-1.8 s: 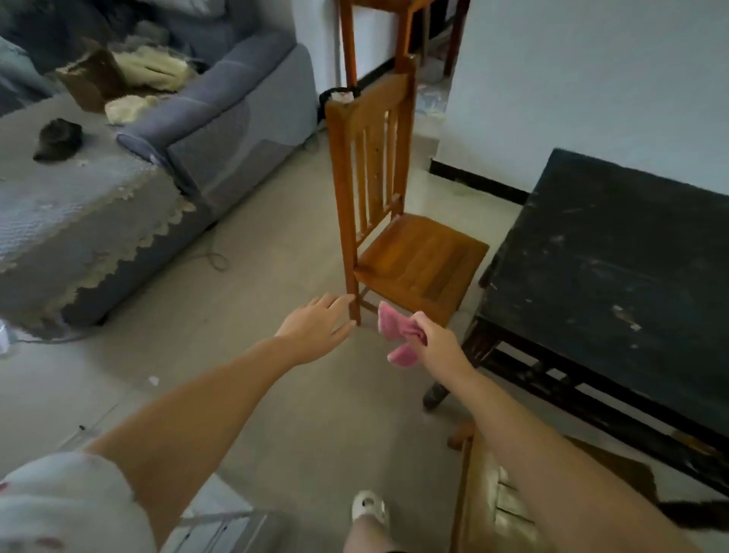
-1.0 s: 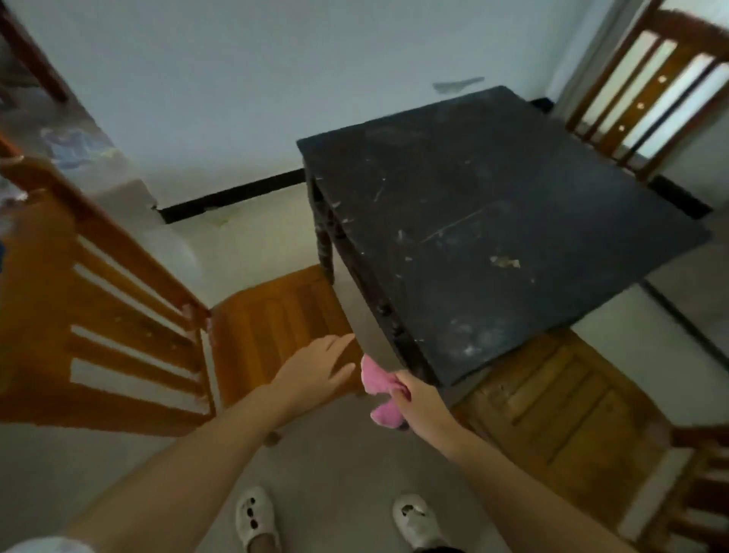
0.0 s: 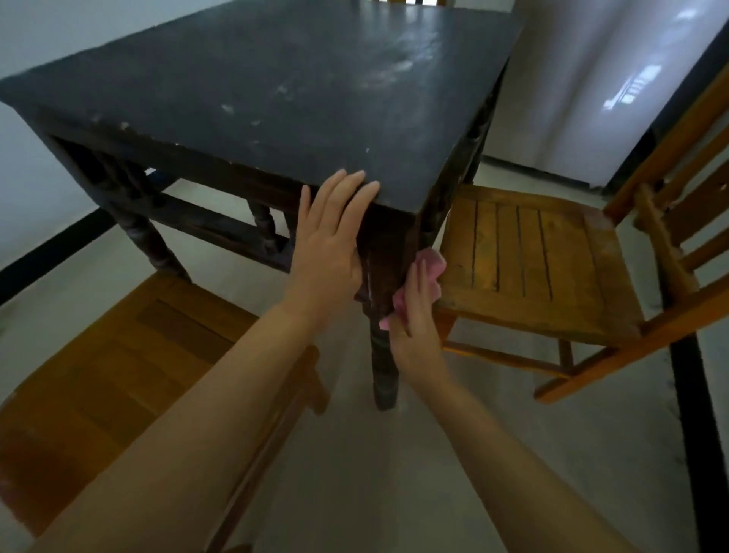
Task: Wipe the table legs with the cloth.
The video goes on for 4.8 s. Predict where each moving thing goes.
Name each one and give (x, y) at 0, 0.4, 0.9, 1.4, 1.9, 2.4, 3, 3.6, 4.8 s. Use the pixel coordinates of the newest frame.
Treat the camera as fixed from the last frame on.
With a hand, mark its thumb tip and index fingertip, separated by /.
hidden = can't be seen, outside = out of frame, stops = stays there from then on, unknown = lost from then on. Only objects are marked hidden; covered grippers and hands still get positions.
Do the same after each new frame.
pink cloth: (418, 285) (409, 325) (377, 262) (369, 364) (370, 383) (418, 365) (397, 391) (388, 366) (410, 399)
left hand: (356, 230)/(368, 183) (352, 275)/(364, 237) (322, 310)/(333, 272) (360, 329)/(364, 295) (385, 343)/(378, 309) (383, 339)/(377, 307) (380, 336)/(376, 308) (380, 370)/(382, 339) (373, 407)/(365, 380)
right hand: (393, 307)/(417, 257) (394, 351)/(405, 314) (387, 312)/(360, 288) (396, 406)/(368, 385) (397, 410)/(374, 391) (431, 375)/(421, 357) (392, 393)/(399, 381) (382, 394)/(377, 369) (422, 401)/(406, 396)

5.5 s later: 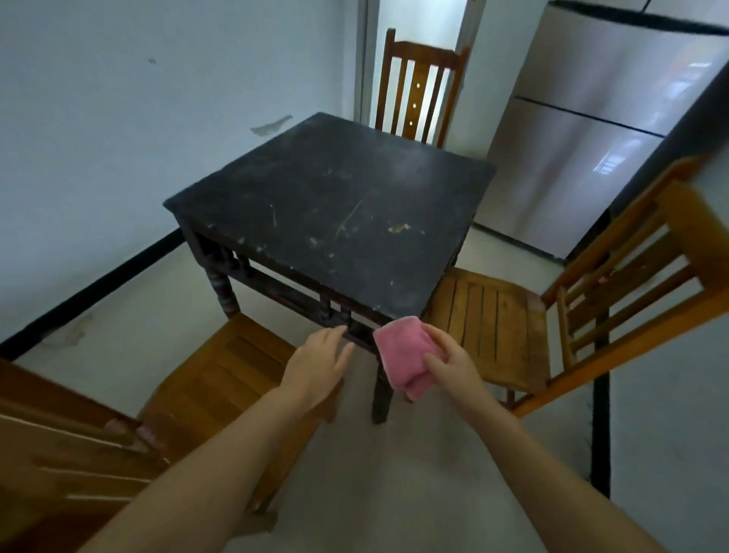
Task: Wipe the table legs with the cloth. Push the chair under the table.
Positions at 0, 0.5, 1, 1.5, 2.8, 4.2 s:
pink cloth: (407, 355) (431, 265) (398, 272) (408, 268) stops
wooden slat-back chair: (171, 416) (171, 416) (171, 416) (171, 416) (171, 416) (174, 399)
left hand: (352, 340)/(345, 320) (384, 287)/(377, 270) (376, 297)/(366, 276) (328, 277)/(316, 256) outside (34, 339)/(51, 302)
right hand: (420, 356)/(418, 325) (445, 251)/(450, 232) (395, 293)/(385, 267) (365, 263)/(360, 251) outside (97, 379)/(120, 348)

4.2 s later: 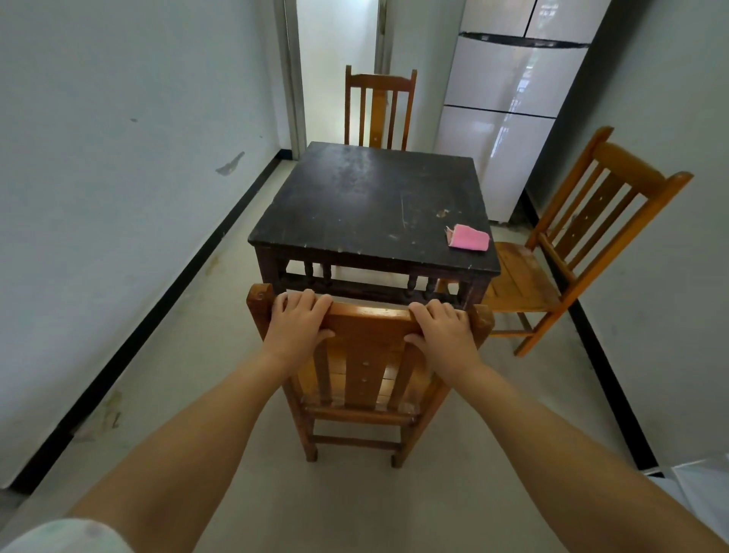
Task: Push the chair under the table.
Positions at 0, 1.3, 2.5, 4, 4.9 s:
wooden slat-back chair: (364, 376) (354, 310) (352, 288) stops
left hand: (333, 326)/(330, 299) (328, 253)/(325, 231) (99, 271)/(96, 254) (214, 122)/(221, 117) (320, 73)/(329, 69)
right hand: (405, 331)/(407, 307) (383, 259)/(386, 240) (157, 270)/(176, 249) (234, 131)/(247, 129) (329, 81)/(341, 82)

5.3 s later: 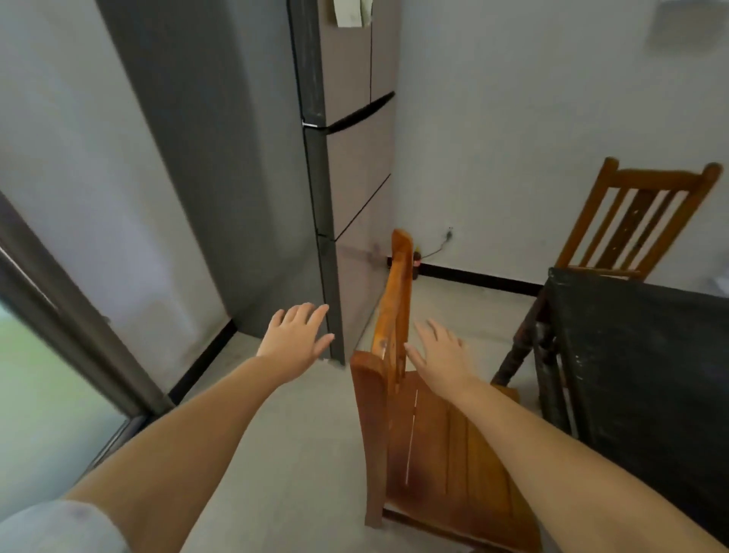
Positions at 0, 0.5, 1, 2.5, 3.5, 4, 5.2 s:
wooden slat-back chair: (410, 410) (410, 410) (411, 398) (491, 396) (509, 345) stops
left hand: (331, 329)/(324, 298) (370, 285)/(390, 260) (391, 290)/(412, 281) (504, 309)/(519, 304) (516, 201)/(531, 195) (518, 184)/(532, 177) (640, 163)/(664, 156)
right hand: (406, 340)/(415, 316) (397, 286)/(411, 282) (383, 319)/(391, 326) (500, 342)/(521, 357) (543, 218)/(570, 223) (531, 195)/(549, 198) (631, 163)/(654, 176)

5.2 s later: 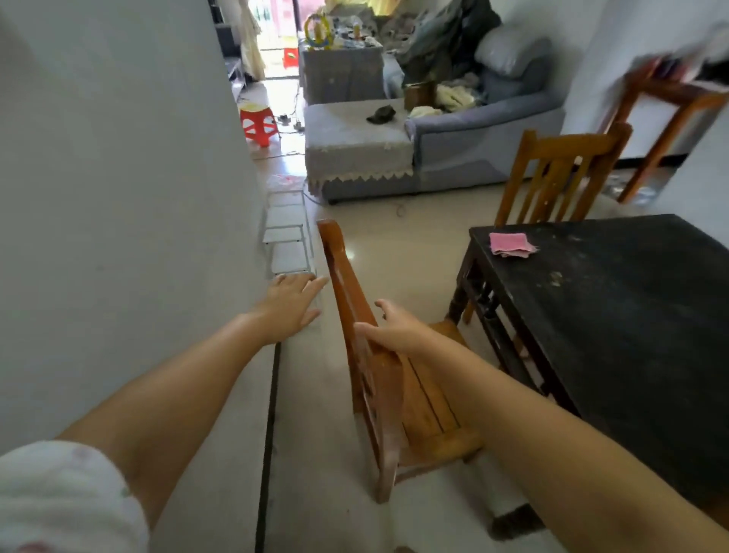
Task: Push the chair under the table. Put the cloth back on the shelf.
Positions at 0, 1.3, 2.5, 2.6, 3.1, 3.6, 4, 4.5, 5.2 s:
pink cloth: (511, 244) (511, 244) (511, 244) (511, 244) (511, 244) (511, 244) (508, 241) (516, 253) (448, 157)
wooden slat-back chair: (393, 382) (434, 381) (465, 374) (468, 375) (459, 372) (459, 372) (459, 372) (459, 372) hidden
left hand: (324, 306)/(327, 269) (430, 313)/(445, 295) (462, 289)/(480, 276) (460, 288)/(483, 277) (466, 192)/(475, 186) (468, 197)/(476, 194) (475, 227)/(487, 226) (469, 239)/(484, 235) (420, 154)/(421, 157)
right hand: (350, 322)/(373, 297) (442, 359)/(450, 322) (471, 312)/(496, 319) (468, 305)/(497, 318) (492, 223)/(517, 224) (497, 211)/(516, 216) (486, 227)/(512, 227) (503, 245)/(509, 238) (445, 143)/(445, 160)

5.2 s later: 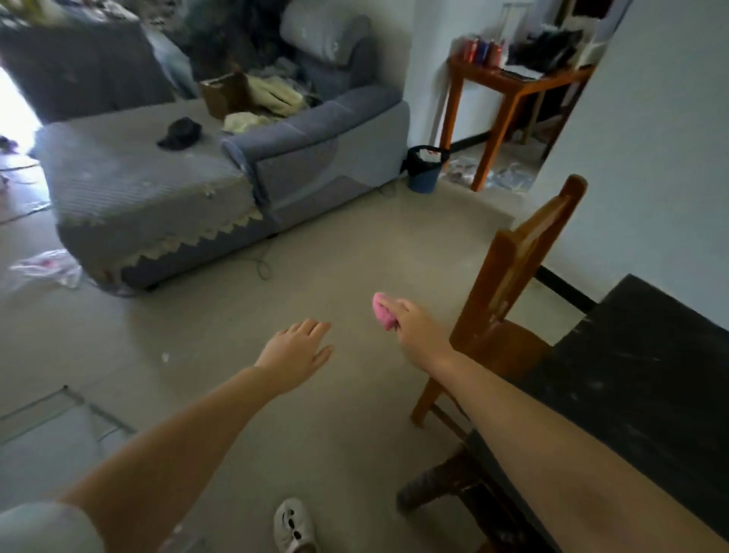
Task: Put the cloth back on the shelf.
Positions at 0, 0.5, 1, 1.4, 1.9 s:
pink cloth: (384, 310) (216, 252) (91, 309) (50, 400) (57, 460)
left hand: (339, 343)/(329, 320) (168, 282)/(158, 280) (88, 337)/(71, 364) (91, 416)/(73, 439) (94, 467)/(100, 487)
right hand: (382, 304)/(390, 333) (228, 252)/(209, 251) (104, 290)/(75, 307) (56, 373)/(27, 402) (74, 439)/(37, 474)

